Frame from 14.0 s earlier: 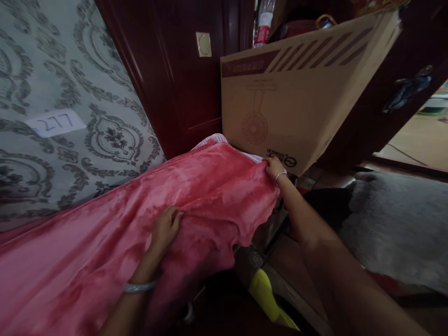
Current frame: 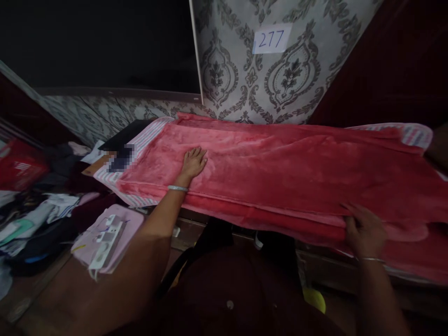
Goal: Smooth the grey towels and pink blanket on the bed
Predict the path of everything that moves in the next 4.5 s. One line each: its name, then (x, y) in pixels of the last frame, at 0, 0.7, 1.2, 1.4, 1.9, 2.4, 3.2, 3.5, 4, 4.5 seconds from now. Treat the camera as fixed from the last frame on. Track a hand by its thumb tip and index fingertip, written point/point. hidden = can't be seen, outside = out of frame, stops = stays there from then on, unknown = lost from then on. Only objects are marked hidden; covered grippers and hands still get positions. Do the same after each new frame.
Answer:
pink fleece blanket: (270, 175) (250, 168) (249, 167) (249, 166) (254, 165) (282, 173) (258, 166) (261, 166) (260, 163) (250, 166)
right hand: (346, 213)/(339, 206) (365, 221)/(355, 214) (339, 213)/(337, 200) (302, 206)/(298, 196) (310, 205)/(301, 201) (293, 200)/(287, 187) (258, 201)/(251, 188) (256, 197)/(251, 187) (244, 183)/(234, 179) (246, 134)/(245, 136)

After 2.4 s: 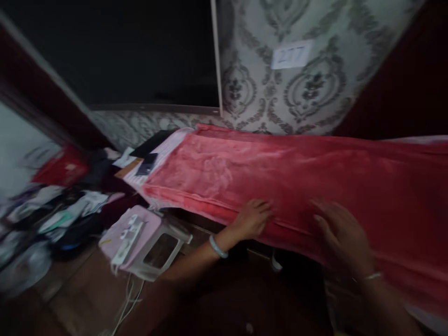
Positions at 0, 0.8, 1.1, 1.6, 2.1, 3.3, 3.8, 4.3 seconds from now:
pink fleece blanket: (301, 187) (274, 178) (278, 178) (277, 174) (266, 176) (259, 168) (267, 171) (267, 179)
left hand: (267, 219)/(276, 215) (150, 181)/(150, 181) (154, 173)/(154, 172) (173, 148)/(172, 152) (187, 137)/(185, 141) (204, 138)/(205, 133) (192, 140)/(189, 136) (187, 162)/(188, 154)
right hand: (314, 217)/(307, 203) (274, 214)/(266, 199) (272, 210)/(266, 199) (259, 194)/(249, 189) (263, 144)/(261, 146) (228, 155)/(227, 145) (227, 158)/(227, 150) (238, 194)/(233, 181)

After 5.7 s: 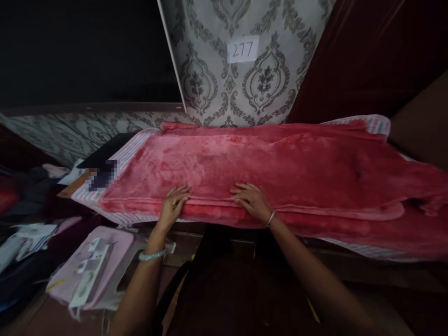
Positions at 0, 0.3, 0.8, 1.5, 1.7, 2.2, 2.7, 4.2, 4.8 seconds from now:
pink fleece blanket: (252, 173) (249, 172) (257, 170) (261, 173) (259, 174) (261, 174) (260, 174) (237, 171) (254, 173)
left hand: (187, 196)/(192, 196) (191, 187)/(194, 189) (224, 202)/(221, 187) (228, 211)/(230, 200) (226, 216)/(230, 203) (226, 216)/(229, 202) (226, 216)/(230, 202) (171, 191)/(171, 182) unknown
right hand: (235, 199)/(230, 200) (239, 192)/(236, 196) (244, 201)/(240, 186) (234, 190)/(228, 189) (228, 196)/(222, 193) (230, 191)/(228, 195) (239, 185)/(236, 189) (232, 195)/(231, 194) (230, 192)/(227, 193)

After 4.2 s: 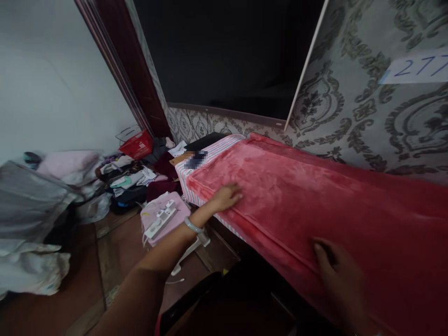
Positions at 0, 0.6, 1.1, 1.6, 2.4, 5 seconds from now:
pink fleece blanket: (339, 219) (377, 240) (337, 216) (339, 218) (341, 224) (343, 221)
right hand: (316, 244)/(312, 240) (316, 239)/(308, 236) (314, 233)/(307, 229) (313, 235)/(305, 229) (373, 229)/(383, 215) unknown

